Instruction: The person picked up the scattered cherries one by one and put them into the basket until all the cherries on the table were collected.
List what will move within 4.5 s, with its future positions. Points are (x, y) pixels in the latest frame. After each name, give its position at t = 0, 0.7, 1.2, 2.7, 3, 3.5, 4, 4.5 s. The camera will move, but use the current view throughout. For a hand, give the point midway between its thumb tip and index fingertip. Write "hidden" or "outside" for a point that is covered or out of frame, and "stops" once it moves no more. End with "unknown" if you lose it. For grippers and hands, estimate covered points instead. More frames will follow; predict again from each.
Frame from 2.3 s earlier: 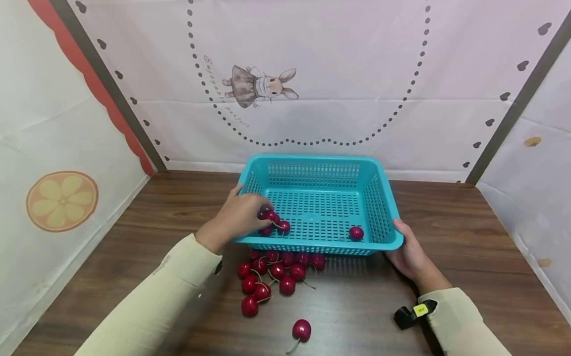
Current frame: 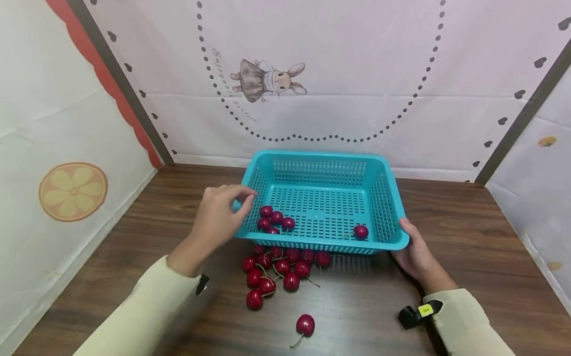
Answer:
red cherry: (249, 264) (249, 264) (248, 265) (264, 266) (265, 249) (262, 216) (270, 204) (274, 216)
left hand: (246, 199) (250, 260) (244, 265) (262, 266) (263, 249) (259, 214) (266, 203) (267, 215)

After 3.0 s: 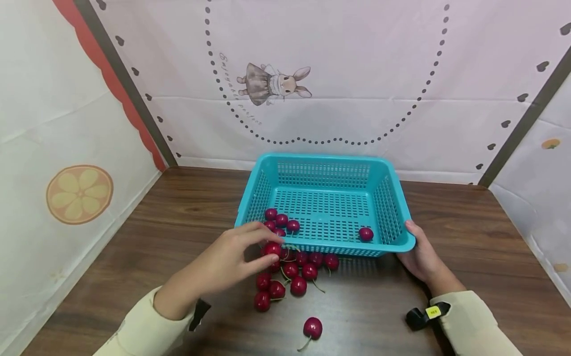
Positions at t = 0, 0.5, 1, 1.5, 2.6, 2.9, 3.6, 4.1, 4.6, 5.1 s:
red cherry: (272, 250) (268, 218) (275, 206) (279, 218) (277, 222) (277, 222) (278, 224) stops
left hand: (270, 250) (265, 216) (272, 205) (272, 217) (272, 225) (272, 225) (272, 224) (271, 224) (272, 224) (272, 209)

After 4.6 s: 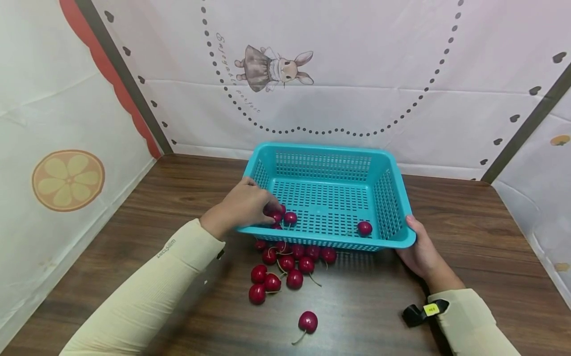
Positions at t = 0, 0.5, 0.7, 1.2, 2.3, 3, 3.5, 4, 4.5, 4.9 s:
red cherry: (260, 244) (260, 244) (260, 244) (260, 244) hidden (259, 247) (252, 249) (255, 257) (266, 258) (273, 230)
left hand: (269, 216) (270, 201) (262, 191) (236, 222) (247, 253) (246, 249) (243, 251) (246, 259) (255, 260) (263, 233)

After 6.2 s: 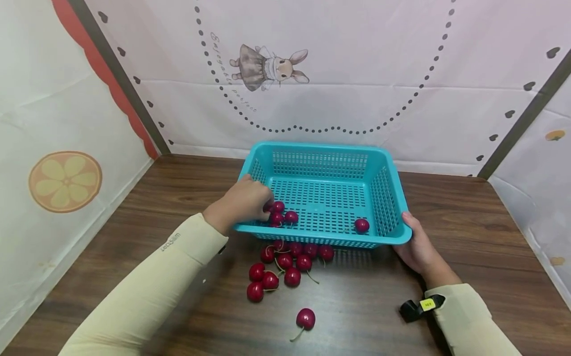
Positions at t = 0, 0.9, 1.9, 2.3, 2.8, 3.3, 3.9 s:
left hand: (262, 212) (263, 212) (267, 212) (270, 195) (284, 242) (308, 314) (306, 317)

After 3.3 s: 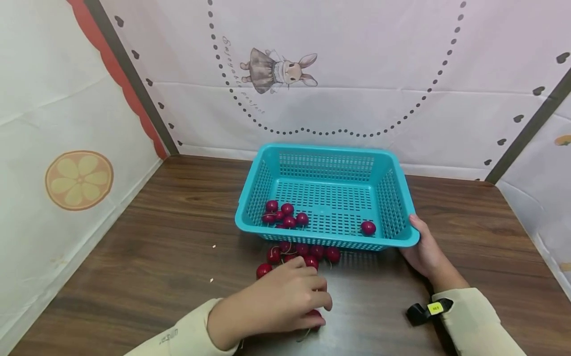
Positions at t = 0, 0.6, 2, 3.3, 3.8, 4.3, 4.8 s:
red cherry: (313, 319) (313, 320) (312, 311) (293, 225) (288, 202) (286, 208) (286, 212)
left hand: (315, 314) (313, 316) (311, 316) (294, 226) (282, 202) (277, 207) (278, 213)

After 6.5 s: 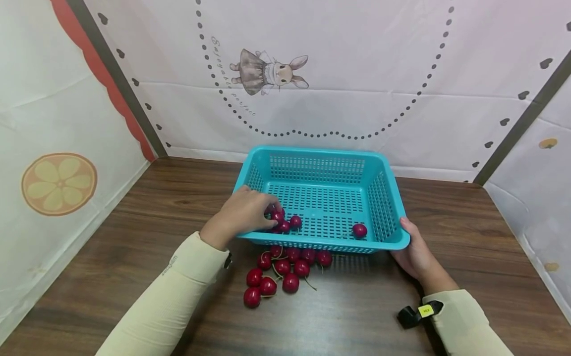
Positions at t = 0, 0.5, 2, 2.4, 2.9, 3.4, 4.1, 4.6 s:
left hand: (268, 219) (268, 218) (268, 201) (259, 205) (251, 257) (251, 292) (248, 299) (248, 301)

